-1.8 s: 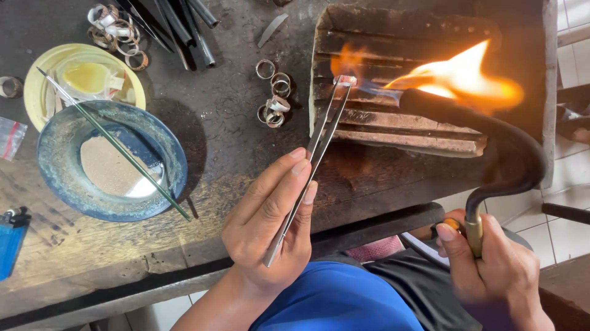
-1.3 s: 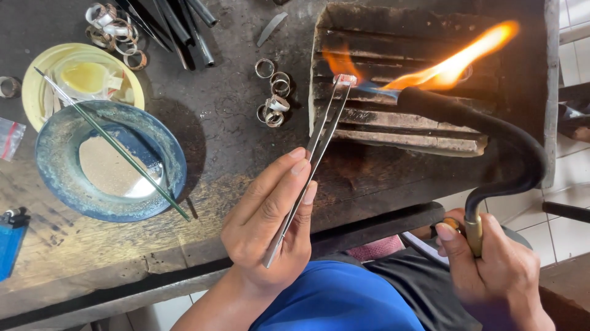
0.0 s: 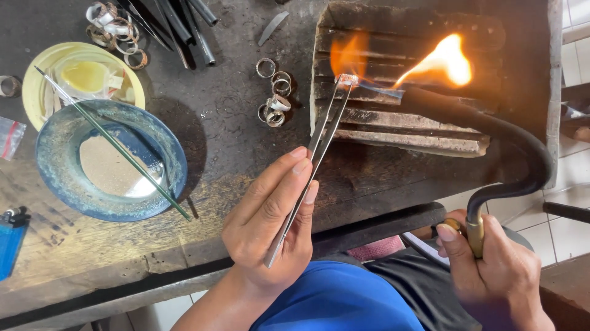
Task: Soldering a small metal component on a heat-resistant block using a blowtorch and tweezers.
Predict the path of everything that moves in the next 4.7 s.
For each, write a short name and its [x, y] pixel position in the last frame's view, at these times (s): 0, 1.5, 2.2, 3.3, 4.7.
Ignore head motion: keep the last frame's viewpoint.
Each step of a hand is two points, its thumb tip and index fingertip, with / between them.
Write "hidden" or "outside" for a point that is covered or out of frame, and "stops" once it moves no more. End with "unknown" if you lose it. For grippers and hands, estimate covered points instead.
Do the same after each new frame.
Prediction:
long metal tweezers: [307, 176] [308, 176] [306, 176] [308, 161] [310, 168]
curved black blowtorch with brass handle: [531, 144] [537, 145] [539, 145] outside [526, 135]
left hand: [311, 185]/[307, 169] [311, 185]/[307, 169] [310, 186]/[305, 169] [312, 172]/[308, 151] [315, 183]/[309, 166]
right hand: [450, 231]/[455, 221] [452, 229]/[456, 222] [451, 229]/[455, 225] [478, 210]/[474, 205] [462, 222]/[468, 214]

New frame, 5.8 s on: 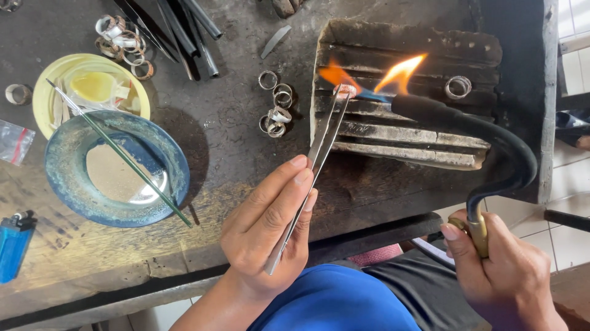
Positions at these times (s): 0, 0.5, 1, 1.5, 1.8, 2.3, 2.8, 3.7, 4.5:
long metal tweezers: [307, 181] [306, 181] [298, 179] [291, 178] [290, 178] [294, 180] stops
curved black blowtorch with brass handle: [517, 147] [519, 147] [577, 155] [572, 137] [532, 138] [526, 138] [529, 140] [543, 133] [525, 140]
left hand: [311, 193]/[307, 179] [311, 193]/[307, 179] [303, 192]/[295, 175] [295, 193]/[289, 173] [295, 191]/[286, 174] [298, 193]/[292, 177] stops
right hand: [454, 230]/[459, 222] [454, 230]/[458, 224] [474, 219]/[469, 224] [454, 226]/[458, 221] [448, 226]/[453, 218] [448, 227]/[453, 220] [453, 229]/[459, 220] [460, 229]/[464, 222] [453, 233]/[458, 224]

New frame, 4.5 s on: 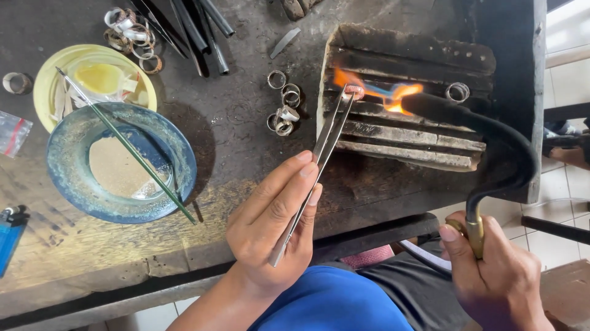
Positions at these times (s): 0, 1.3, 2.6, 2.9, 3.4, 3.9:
long metal tweezers: [313, 177] [308, 174] [303, 168] stops
curved black blowtorch with brass handle: [518, 143] [571, 132] [532, 158] [585, 148] [579, 169] [577, 177]
left hand: [316, 189]/[312, 172] [313, 186]/[308, 170] [305, 184]/[298, 164] stops
right hand: [451, 232]/[455, 223] [463, 225]/[462, 225] [437, 228]/[429, 251] [457, 220]/[441, 237] [462, 216]/[451, 225] [462, 215]/[449, 229]

